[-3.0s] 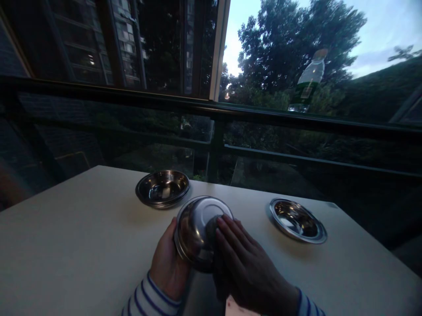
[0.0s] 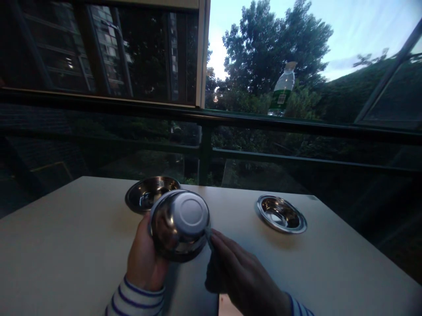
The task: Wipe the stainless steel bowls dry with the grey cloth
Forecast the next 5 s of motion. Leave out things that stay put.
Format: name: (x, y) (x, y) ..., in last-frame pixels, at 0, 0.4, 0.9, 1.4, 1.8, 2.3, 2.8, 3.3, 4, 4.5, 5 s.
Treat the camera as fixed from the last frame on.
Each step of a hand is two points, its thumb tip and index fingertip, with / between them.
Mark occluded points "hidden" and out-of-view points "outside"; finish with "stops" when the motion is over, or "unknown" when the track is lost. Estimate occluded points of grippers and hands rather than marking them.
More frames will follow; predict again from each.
small deep stainless steel bowl: (181, 225) (205, 220) (239, 232) (238, 237) (252, 244) stops
grey cloth: (214, 268) (259, 244) (263, 243) (274, 235) (270, 234) (261, 223) (258, 220) (279, 236) (291, 228) (284, 219) (335, 235)
left hand: (156, 212)/(169, 202) (192, 212)/(195, 232) (227, 227)/(226, 245) (252, 262)/(243, 265) (261, 222)/(252, 212) (254, 204)/(251, 209) (257, 203)/(258, 211) (268, 213)/(267, 221) (270, 200)/(269, 209) (250, 188)/(243, 190) (308, 245)/(296, 211)
right hand: (221, 262)/(210, 233) (263, 231)/(258, 216) (271, 228)/(263, 215) (286, 223)/(273, 213) (280, 224)/(268, 211) (279, 236)/(274, 210) (269, 248)/(268, 222) (302, 222)/(300, 211) (315, 225)/(301, 216) (352, 222)/(338, 214) (349, 185)/(337, 183)

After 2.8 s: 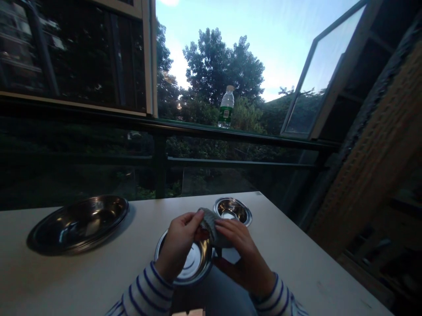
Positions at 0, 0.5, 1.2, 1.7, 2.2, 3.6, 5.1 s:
grey cloth: (210, 226) (228, 237) (236, 228) (231, 220) (258, 227) (216, 229) (187, 244)
left hand: (208, 211)/(209, 218) (216, 218)/(217, 226) (219, 205)/(219, 214) (201, 197)/(197, 199) (243, 240)/(236, 212) (191, 195)/(185, 184) (188, 186)/(180, 198)
right hand: (219, 252)/(217, 227) (244, 219)/(244, 210) (252, 220)/(244, 214) (275, 211)/(268, 207) (263, 185)/(259, 184) (255, 193)/(249, 189) (211, 234)/(196, 212)

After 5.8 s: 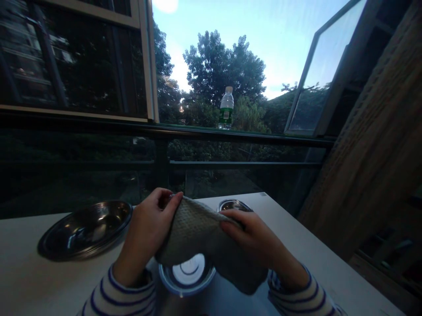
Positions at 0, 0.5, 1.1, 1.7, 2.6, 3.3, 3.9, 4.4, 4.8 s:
small deep stainless steel bowl: (187, 268) (187, 268) (187, 268) (187, 268) (186, 258) (184, 259) (180, 257) (182, 253) (179, 251)
grey cloth: (208, 239) (233, 253) (216, 224) (214, 225) (199, 250) (189, 236) (175, 246) (165, 268) (154, 258)
left hand: (183, 192)/(176, 199) (223, 236)/(221, 207) (212, 221)/(210, 202) (191, 210)/(200, 216) (170, 258)/(172, 240) (163, 258)/(170, 249) (161, 265)/(168, 254) (157, 261)/(163, 253) (154, 262)/(160, 252)
right hand: (222, 227)/(210, 216) (220, 218)/(209, 216) (229, 213)/(224, 208) (227, 233)/(213, 217) (211, 264)/(197, 253) (195, 239)/(189, 234) (184, 245)/(178, 246) (177, 268)/(164, 270) (165, 259)/(154, 256)

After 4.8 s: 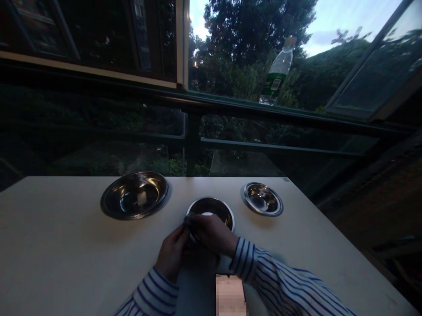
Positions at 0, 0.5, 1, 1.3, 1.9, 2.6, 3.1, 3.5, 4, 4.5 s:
grey cloth: (191, 225) (195, 217) (195, 229) (212, 242) (196, 224) (203, 215) (208, 212) (195, 225) (204, 205) (198, 233)
right hand: (200, 227)/(190, 222) (196, 223)/(188, 221) (201, 238)/(191, 235) (220, 246)/(211, 250) (199, 226)/(191, 222) (205, 216)/(202, 214) (207, 212)/(206, 211) (193, 228)/(187, 227) (206, 211)/(202, 210) (204, 234)/(195, 234)

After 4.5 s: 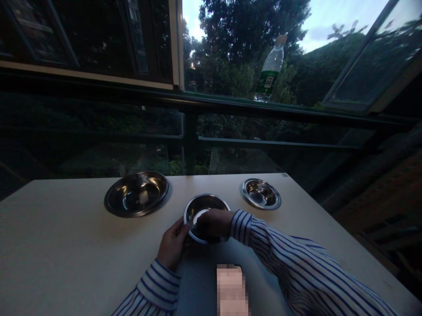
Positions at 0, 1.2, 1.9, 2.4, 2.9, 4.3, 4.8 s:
grey cloth: (199, 229) (192, 216) (198, 215) (199, 196) (219, 196) (186, 216) (195, 233)
left hand: (193, 224)/(192, 215) (191, 226)/(192, 216) (191, 227)/(192, 217) (193, 225)/(193, 216) (191, 226)/(191, 217) (186, 217)/(195, 216) (188, 218)/(197, 216)
right hand: (204, 230)/(196, 230) (196, 223)/(192, 223) (202, 221)/(196, 219) (199, 208)/(192, 205) (222, 199)/(216, 199) (196, 222)/(184, 222) (201, 242)/(190, 247)

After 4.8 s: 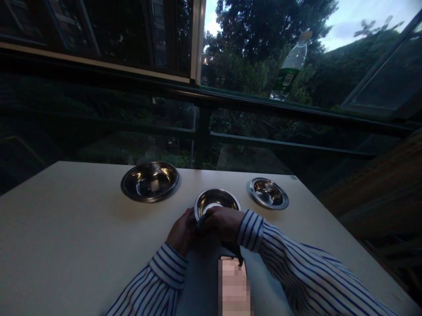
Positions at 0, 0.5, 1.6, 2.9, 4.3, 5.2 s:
grey cloth: (201, 223) (198, 220) (234, 218) (196, 194) (197, 198) (202, 214)
left hand: (195, 209)/(203, 208) (199, 209)/(204, 203) (199, 217)/(199, 207) (199, 216)/(200, 208) (193, 208)/(204, 209) (193, 208)/(201, 209)
right hand: (206, 231)/(196, 235) (202, 237)/(196, 233) (239, 230)/(232, 231) (200, 203)/(197, 205) (202, 204)/(195, 203) (207, 215)/(198, 214)

